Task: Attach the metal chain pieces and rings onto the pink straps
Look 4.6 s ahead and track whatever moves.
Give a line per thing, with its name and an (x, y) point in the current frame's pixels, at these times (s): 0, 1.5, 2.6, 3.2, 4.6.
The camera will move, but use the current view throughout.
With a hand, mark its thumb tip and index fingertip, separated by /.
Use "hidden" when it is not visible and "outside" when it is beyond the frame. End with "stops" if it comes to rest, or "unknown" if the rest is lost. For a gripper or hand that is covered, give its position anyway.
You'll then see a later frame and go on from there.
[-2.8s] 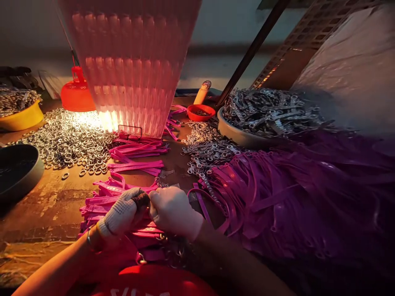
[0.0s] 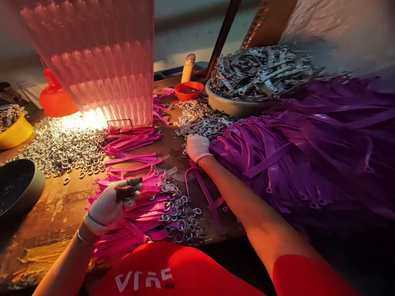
pink strap: (128, 169) (118, 168) (129, 176) (129, 181) hidden
left hand: (134, 185)/(140, 179) (148, 165)/(152, 163) (142, 200)/(141, 202) (144, 204)/(147, 209) (137, 194)/(140, 187)
right hand: (192, 140)/(191, 140) (154, 176)/(154, 181) (148, 188)/(144, 186) (146, 204)/(150, 199) (142, 194)/(132, 183)

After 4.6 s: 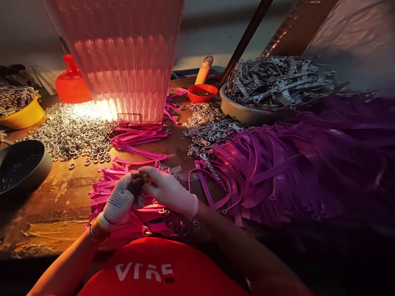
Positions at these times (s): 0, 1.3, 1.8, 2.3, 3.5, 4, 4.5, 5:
pink strap: (135, 163) (135, 163) (135, 163) (135, 163) (135, 163) (135, 163) (130, 161) (128, 158)

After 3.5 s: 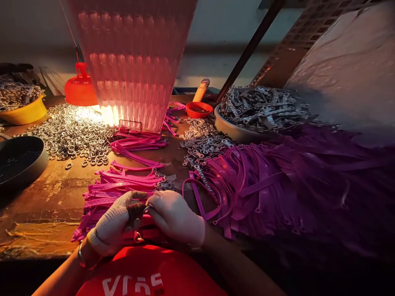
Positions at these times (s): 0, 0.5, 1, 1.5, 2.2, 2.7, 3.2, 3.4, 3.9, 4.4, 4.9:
pink strap: (136, 169) (136, 169) (128, 165) (128, 162) (123, 168) (124, 171) (130, 176) stops
metal chain piece: hidden hidden hidden hidden hidden hidden hidden hidden hidden (135, 201) (147, 189)
left hand: (148, 204)/(149, 200) (158, 185)/(159, 183) (169, 164)/(166, 162) (140, 172)/(136, 183) (137, 191)/(139, 196) (135, 197)/(138, 201) (118, 176)/(122, 174) (122, 172)/(129, 172) (132, 194)/(133, 190) (133, 199)/(133, 198) (149, 193)/(149, 187)
right hand: (148, 208)/(148, 211) (159, 194)/(161, 207) (175, 178)/(171, 171) (149, 178)/(144, 175) (141, 190)/(137, 180) (139, 200)/(144, 194) (188, 155)/(191, 155) (199, 151)/(197, 152) (146, 187)/(137, 181) (140, 201)/(137, 204) (152, 192)/(152, 201)

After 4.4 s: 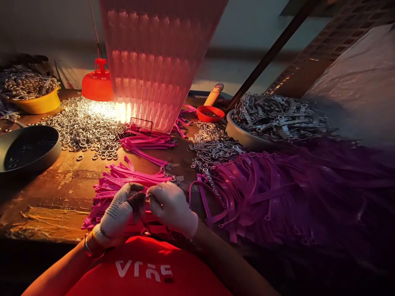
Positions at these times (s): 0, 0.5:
metal chain piece: (147, 196) (159, 185)
left hand: (146, 193)/(145, 192) (162, 189)/(161, 184)
right hand: (152, 196)/(148, 198) (164, 188)/(164, 197)

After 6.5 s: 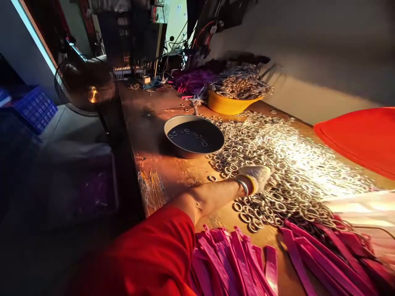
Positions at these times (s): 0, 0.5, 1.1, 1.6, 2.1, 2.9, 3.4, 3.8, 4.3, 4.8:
pink strap: (297, 261) (297, 261) (297, 261) (297, 261) (297, 261) (297, 261) (297, 261) (296, 233) (296, 254) (316, 275)
handful of metal rings: hidden hidden (283, 213) (254, 185) (297, 209) outside outside outside outside outside

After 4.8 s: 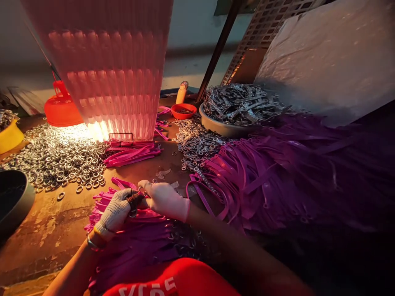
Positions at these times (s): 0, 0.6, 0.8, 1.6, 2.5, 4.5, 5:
pink strap: (125, 184) (136, 191) (143, 183) (143, 183) (143, 183) hidden hidden
handful of metal rings: (134, 206) (105, 202) (110, 219) (131, 239) (138, 218) hidden (134, 202)
left hand: (142, 195)/(139, 203) (111, 201)/(119, 187) (120, 205)/(125, 201) (141, 233)/(143, 239) (147, 209)/(143, 215) (154, 176)/(156, 175) (143, 184)/(140, 194)
right hand: (143, 200)/(142, 190) (159, 197)/(164, 191) (189, 168)/(192, 167) (162, 203)/(153, 198) (149, 202)/(145, 202) (167, 174)/(162, 170) (150, 185)/(142, 184)

